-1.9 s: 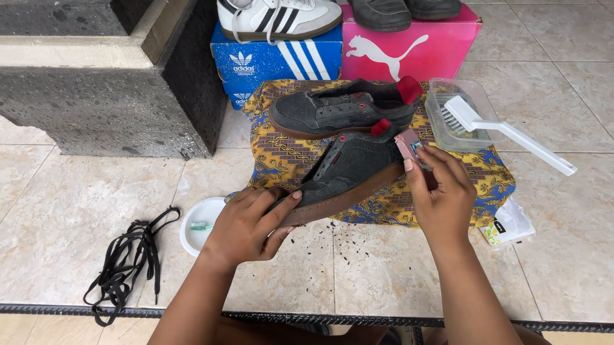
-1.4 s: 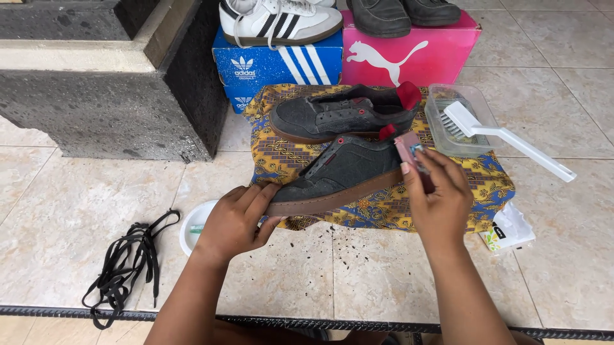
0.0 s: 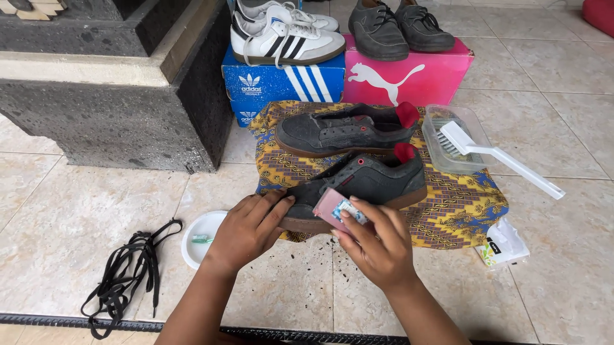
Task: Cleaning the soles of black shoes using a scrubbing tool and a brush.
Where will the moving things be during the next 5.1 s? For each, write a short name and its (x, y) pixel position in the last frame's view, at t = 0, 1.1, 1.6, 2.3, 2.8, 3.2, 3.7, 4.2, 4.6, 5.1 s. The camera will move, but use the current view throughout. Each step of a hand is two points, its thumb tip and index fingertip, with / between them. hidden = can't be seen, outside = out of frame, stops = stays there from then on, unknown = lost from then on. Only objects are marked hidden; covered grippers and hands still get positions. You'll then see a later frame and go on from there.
dark gray sneaker with red heel: (363, 188) (348, 199) (342, 198) (328, 184) (338, 195) (344, 192) (350, 185) (346, 180) (341, 184) (343, 189)
pink brush with black bristles: (339, 211) (428, 184) (445, 180) (419, 190) (426, 182) (429, 180) (446, 175) (440, 172) (420, 178) (346, 201)
left hand: (291, 219)/(295, 197) (278, 195)/(271, 199) (274, 193)/(275, 197) (265, 185)/(256, 173) (286, 168)/(261, 151) (363, 204)/(332, 173) (302, 171)/(299, 156) (284, 161)/(281, 160) (281, 171)/(286, 158) (283, 178)/(288, 166)
right hand: (340, 225)/(341, 213) (423, 184)/(438, 175) (449, 181)/(460, 173) (422, 191)/(428, 175) (404, 187)/(422, 180) (408, 184)/(426, 173) (422, 174)/(450, 157) (422, 170)/(452, 151) (429, 192)/(431, 160) (341, 206)/(348, 191)

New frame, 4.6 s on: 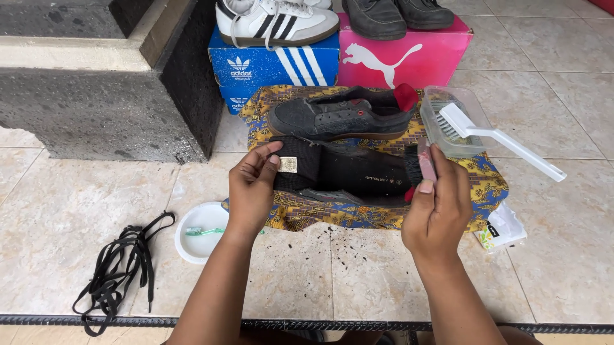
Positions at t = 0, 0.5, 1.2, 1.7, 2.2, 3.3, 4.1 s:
dark gray sneaker with red heel: (338, 172) (340, 178) (334, 179) (330, 194) (316, 169) (408, 215) (397, 227)
pink brush with black bristles: (421, 165) (344, 190) (333, 172) (376, 201) (424, 213) hidden (442, 204)
left hand: (274, 160)/(279, 146) (276, 168)/(281, 155) (276, 166)/(281, 155) (293, 182)/(287, 169) (300, 205)/(325, 204) (386, 243)/(399, 240) (356, 244)/(367, 246)
right hand: (431, 179)/(433, 146) (339, 196)/(346, 180) (331, 167)/(338, 158) (371, 198)/(375, 191) (421, 208)/(422, 199) (415, 217)/(426, 191) (407, 228)/(427, 207)

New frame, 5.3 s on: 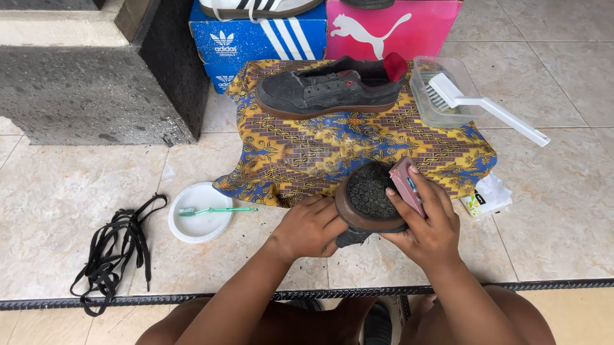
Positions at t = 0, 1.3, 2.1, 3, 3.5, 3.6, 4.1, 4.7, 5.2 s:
dark gray sneaker with red heel: (369, 201) (400, 198) (382, 207) (395, 213) (388, 212) (390, 214) (389, 212) (385, 202) (378, 174)
pink brush with black bristles: (407, 186) hidden (421, 157) (430, 166) (422, 161) (422, 160) (423, 155) (431, 147) (453, 156)
left hand: (334, 229)/(352, 214) (379, 220)/(356, 171) (358, 225)/(348, 175) (355, 230)/(349, 167) (341, 201)/(341, 152) (342, 211)/(353, 185) (341, 207)/(351, 183) (345, 253)/(336, 163) (318, 179)/(312, 160)
right hand: (375, 210)/(385, 190) (428, 161)/(418, 163) (418, 207)/(425, 169) (414, 218)/(424, 184) (405, 215)/(414, 184) (405, 214)/(412, 185) (405, 212)/(416, 182) (425, 180)/(429, 163) (442, 171)/(436, 167)

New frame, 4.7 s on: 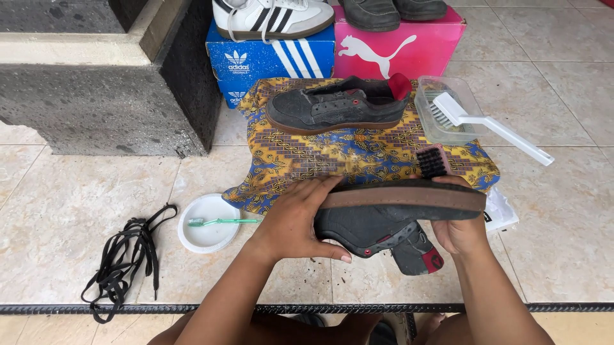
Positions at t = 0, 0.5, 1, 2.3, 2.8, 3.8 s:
dark gray sneaker with red heel: (389, 216) (383, 188) (375, 177) (330, 157) (314, 180) (303, 142)
pink brush with black bristles: (434, 163) (455, 171) (486, 183) (458, 193) (422, 175) hidden
left hand: (349, 264)/(341, 176) (324, 191)/(318, 174) (314, 186)/(319, 189) (273, 172)/(280, 174) (320, 228)/(272, 199) (350, 152)/(298, 172)
right hand: (428, 195)/(432, 177) (445, 186)/(439, 182) (473, 198)/(519, 180) (456, 203)/(477, 183) (439, 174)/(433, 167) (386, 127)/(399, 97)

